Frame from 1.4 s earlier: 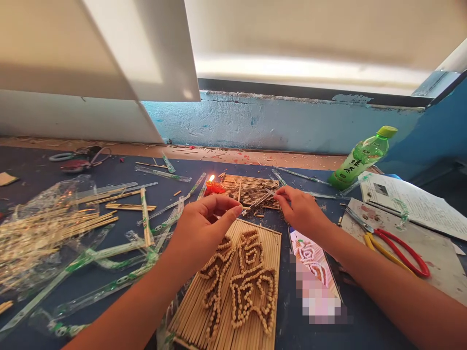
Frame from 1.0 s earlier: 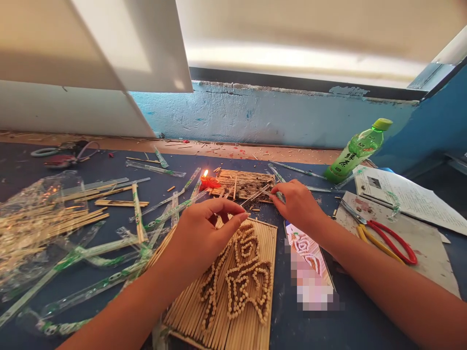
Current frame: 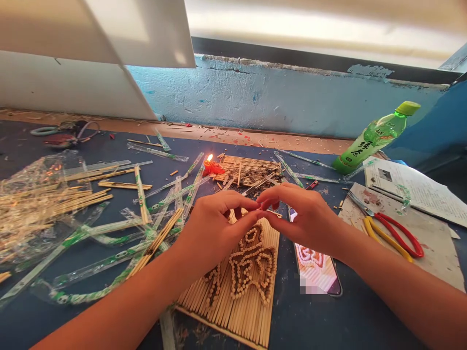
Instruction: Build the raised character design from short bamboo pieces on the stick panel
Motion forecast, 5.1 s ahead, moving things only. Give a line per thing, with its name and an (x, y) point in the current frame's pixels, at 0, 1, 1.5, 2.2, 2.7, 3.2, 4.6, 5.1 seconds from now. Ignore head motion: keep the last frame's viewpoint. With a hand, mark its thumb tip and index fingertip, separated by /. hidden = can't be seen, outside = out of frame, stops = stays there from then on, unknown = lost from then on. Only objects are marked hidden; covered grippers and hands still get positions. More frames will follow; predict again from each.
short translucent glue stick: hidden (280, 193) (280, 193) (280, 193) (280, 193) (280, 193) (279, 179) (328, 168)
left hand: (261, 212)/(263, 213) (255, 200)/(251, 213) (255, 201)/(251, 214) (255, 201)/(251, 215) (255, 202)/(252, 215) (255, 202)/(252, 215) (229, 175)/(230, 187) (238, 183)/(236, 194)
right hand: (267, 214)/(258, 207) (263, 279)/(259, 288) (261, 278)/(258, 289) (261, 278)/(254, 288) (258, 276)/(254, 285) (260, 276)/(255, 285) (281, 189)/(279, 188) (325, 178)/(322, 181)

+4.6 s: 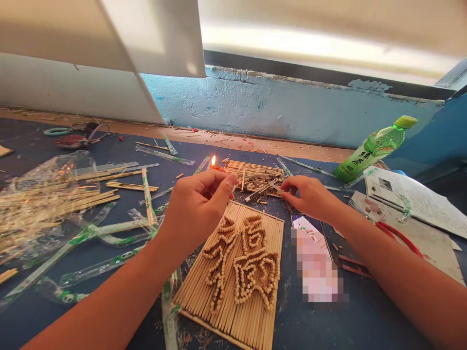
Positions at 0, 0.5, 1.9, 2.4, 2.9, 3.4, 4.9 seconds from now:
short translucent glue stick: (283, 185) (331, 176) (280, 188) (245, 171) (224, 168) stops
left hand: (238, 180)/(237, 191) (246, 188)/(242, 198) (265, 201)/(261, 203) (252, 197)/(251, 198) (252, 206)/(255, 204) stops
right hand: (284, 194)/(282, 194) (327, 185)/(325, 188) (262, 208)/(267, 214) (248, 174)/(252, 183) (228, 176)/(230, 174) (229, 176)/(232, 174) (230, 172)/(235, 179)

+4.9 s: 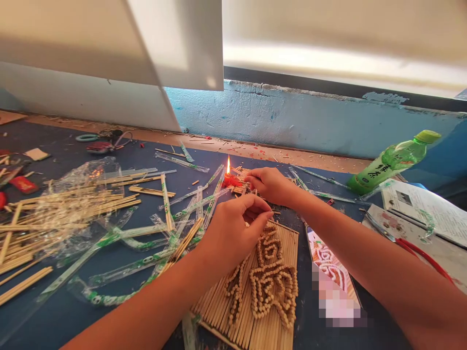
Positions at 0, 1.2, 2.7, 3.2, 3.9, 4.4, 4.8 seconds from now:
short translucent glue stick: (240, 176) (277, 199) hidden hidden (301, 213) stops
short bamboo piece: hidden (256, 191) (279, 220) (288, 227) hidden hidden hidden
left hand: (272, 215)/(274, 217) (261, 187)/(256, 200) (279, 221)/(278, 224) (289, 226)/(286, 232) (287, 219)/(282, 234) stops
right hand: (246, 180)/(249, 188) (281, 212)/(278, 218) (282, 227)/(277, 219) (292, 235)/(288, 229) (298, 301)/(287, 306) (293, 300)/(282, 305) (289, 295)/(280, 306)

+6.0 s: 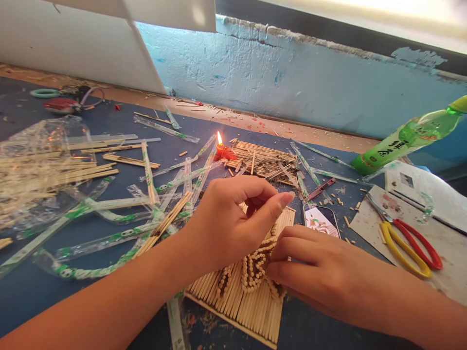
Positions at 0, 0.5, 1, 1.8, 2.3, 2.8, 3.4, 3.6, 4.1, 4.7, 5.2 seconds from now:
right hand: (281, 277)/(272, 284) (279, 279)/(272, 284) (280, 276)/(275, 288) (283, 278)/(274, 286) (279, 279)/(270, 284) (280, 275)/(278, 287) (281, 277)/(279, 286) (288, 268)/(275, 280) (285, 274)/(273, 288) (286, 278)/(273, 289) (302, 265)/(283, 273)

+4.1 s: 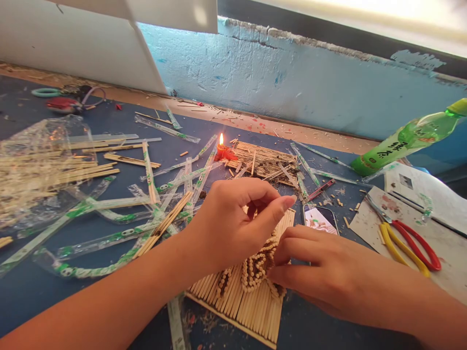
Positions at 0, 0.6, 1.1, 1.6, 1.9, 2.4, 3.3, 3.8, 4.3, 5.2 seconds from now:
red and yellow handled shears: (398, 237) (398, 237) (398, 237) (398, 237) (398, 237) (398, 237) (398, 237) (398, 237) outside hidden
left hand: (288, 202)/(283, 218) (289, 202)/(284, 217) (288, 200)/(283, 215) (286, 201)/(282, 217) (267, 174)/(269, 180) (260, 171)/(256, 180) (261, 174)/(255, 180) (266, 161)/(261, 151) (276, 152)/(271, 143) (332, 193)/(312, 194)
right hand: (285, 274)/(273, 288) (286, 277)/(273, 289) (302, 264)/(283, 273) (304, 263)/(287, 271) (311, 196)/(302, 195) (296, 180)/(293, 177) (376, 215)/(365, 214) (328, 191)/(330, 202) (378, 218)/(380, 218) (374, 274)/(353, 244)

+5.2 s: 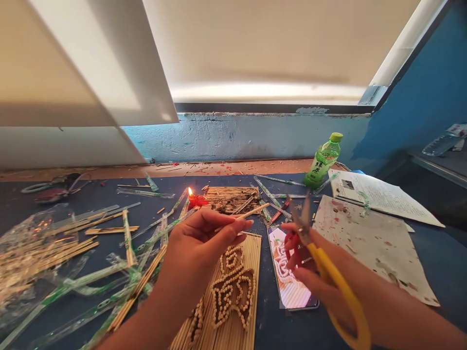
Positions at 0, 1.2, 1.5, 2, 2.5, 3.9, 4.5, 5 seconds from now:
red and yellow handled shears: (325, 264) (293, 280) (293, 280) (294, 282) (293, 281) (301, 275) (303, 271) (305, 271)
thin bamboo stick: (252, 212) (267, 224) (267, 224) (267, 226) (269, 229) (275, 225) stops
left hand: (244, 220)/(235, 224) (264, 237)/(265, 233) (266, 236)/(266, 236) (265, 237)/(266, 238) (268, 240)/(270, 242) (265, 246)/(275, 244) (253, 260)/(272, 236) (257, 253)/(273, 235)
right hand: (298, 271)/(289, 251) (284, 282)/(264, 261) (292, 285)/(265, 259) (288, 288)/(284, 287) (282, 288)/(274, 280) (285, 276)/(283, 279) (287, 282)/(285, 285) (288, 283)/(281, 275)

